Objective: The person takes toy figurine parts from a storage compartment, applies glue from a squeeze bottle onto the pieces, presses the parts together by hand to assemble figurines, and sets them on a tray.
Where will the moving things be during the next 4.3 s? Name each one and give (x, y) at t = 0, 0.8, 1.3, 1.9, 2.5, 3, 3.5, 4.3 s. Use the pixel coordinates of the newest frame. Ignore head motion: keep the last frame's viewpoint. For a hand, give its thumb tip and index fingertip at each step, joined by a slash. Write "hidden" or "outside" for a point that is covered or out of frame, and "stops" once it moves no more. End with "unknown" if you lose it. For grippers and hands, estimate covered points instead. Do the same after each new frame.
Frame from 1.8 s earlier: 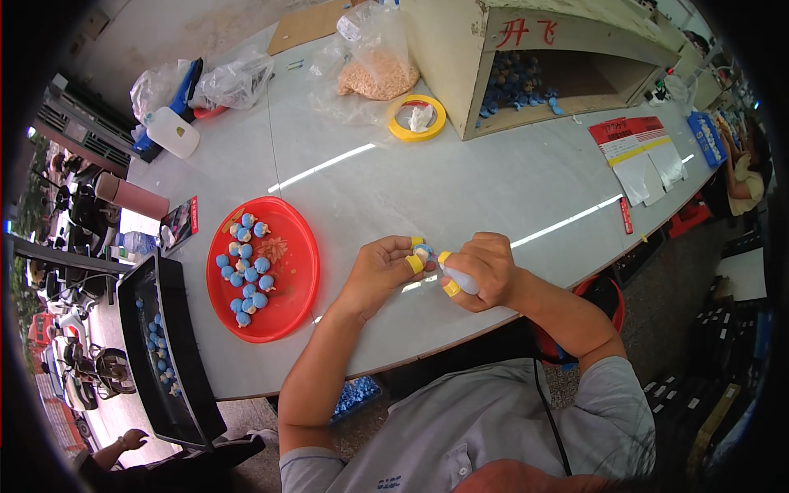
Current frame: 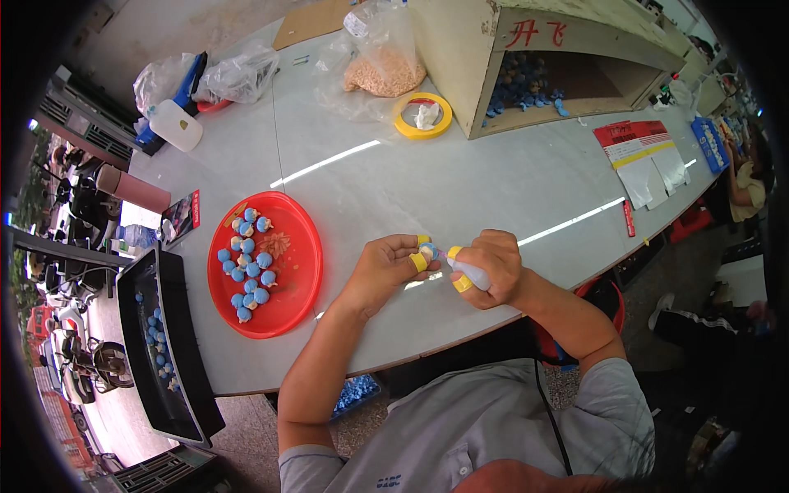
small translucent glue squeeze bottle: (471, 274) (476, 267) (469, 264) (504, 233) (606, 187) stops
blue and cream figurine head: (428, 253) (427, 252) (427, 251) (429, 245) (409, 240) (408, 238) (403, 228) (383, 212)
small blue figurine cap piece: hidden hidden hidden hidden hidden hidden (526, 112) (403, 215)
left hand: (428, 253)/(428, 242) (426, 253)/(428, 240) (428, 254)/(429, 240) (426, 250)/(429, 240) (408, 242)/(410, 231) (409, 241)/(411, 230) (404, 234)/(403, 224) (381, 220)/(382, 209)
right hand: (458, 270)/(463, 258) (462, 265)/(466, 254) (459, 263)/(460, 253) (491, 234)/(500, 218) (593, 184)/(605, 178) (559, 147)/(564, 136) (526, 122)/(529, 110) (408, 215)/(400, 209)

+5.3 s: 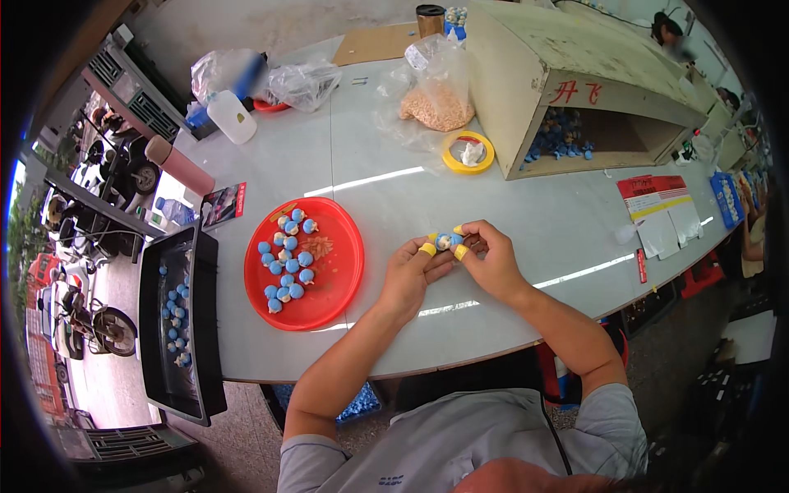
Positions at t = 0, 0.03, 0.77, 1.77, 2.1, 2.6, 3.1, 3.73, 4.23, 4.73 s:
blue and cream figurine head: (444, 242) (443, 242) (457, 250) (460, 254) (462, 253) (462, 256) (467, 252) hidden hidden hidden
small blue figurine cap piece: (456, 240) (457, 239) (461, 250) (465, 253) (465, 253) (466, 255) (471, 251) hidden hidden hidden
left hand: (436, 242)/(440, 237) (436, 242)/(440, 237) (450, 254)/(454, 243) (456, 256)/(459, 247) (458, 256)/(460, 247) (457, 258)/(460, 251) (460, 252)/(464, 248) (429, 243)/(433, 246) (430, 247)/(433, 252) (429, 249)/(433, 254)
right hand: (458, 246)/(462, 231) (460, 246)/(463, 230) (471, 258)/(470, 242) (474, 260)/(471, 245) (474, 261)/(475, 248) (474, 263)/(475, 250) (473, 255)/(474, 239) (439, 244)/(447, 250) (442, 247)/(446, 251) (444, 250)/(448, 253)

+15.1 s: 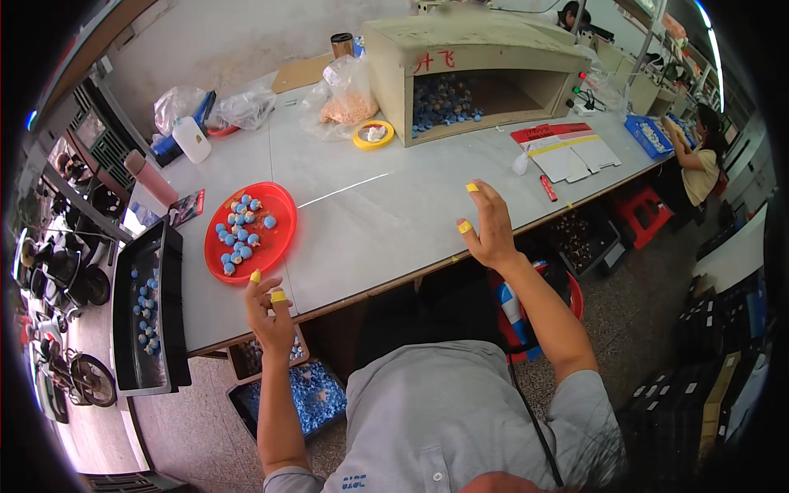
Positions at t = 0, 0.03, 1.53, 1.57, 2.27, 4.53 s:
small translucent glue squeeze bottle: (520, 163) (520, 163) (520, 163) (520, 163) (520, 163) (424, 200)
blue and cream figurine head: hidden hidden hidden hidden (404, 205) (401, 234)
left hand: (276, 291)/(258, 273) (280, 290)/(262, 271) (297, 306)/(282, 293) (297, 306)/(282, 293) (406, 217)/(388, 195) (401, 230)/(406, 229)
right hand: (465, 219)/(473, 189) (463, 218)/(472, 188) (463, 122)/(467, 120) (463, 122)/(467, 119) (418, 196)/(410, 193) (420, 222)/(424, 214)

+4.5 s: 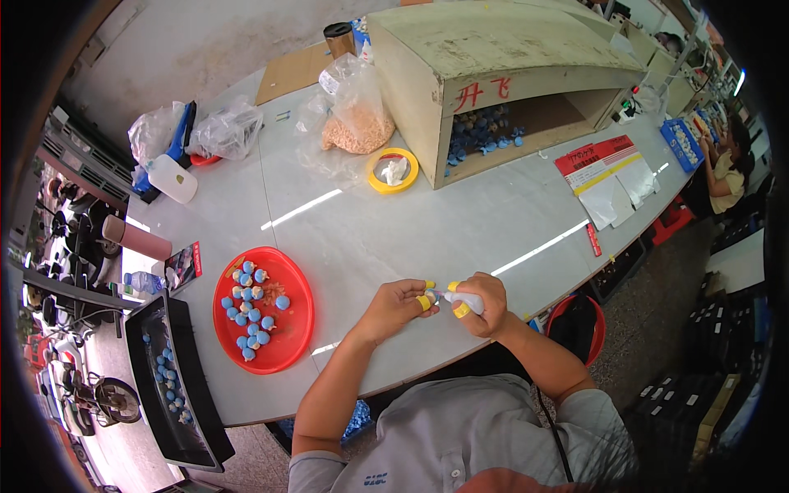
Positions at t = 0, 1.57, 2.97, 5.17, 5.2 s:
small translucent glue squeeze bottle: (466, 302) (465, 311) (462, 309) (572, 220) (572, 220)
blue and cream figurine head: (430, 297) (427, 290) (426, 292) (384, 256) (379, 254)
left hand: (431, 297)/(434, 287) (425, 292)/(427, 281) (424, 295)/(428, 284) (387, 257)/(385, 251) (383, 256)/(380, 250)
right hand: (456, 301)/(460, 291) (449, 309)/(456, 300) (448, 306)/(454, 296) (450, 221)/(446, 212) (446, 222)/(440, 212)

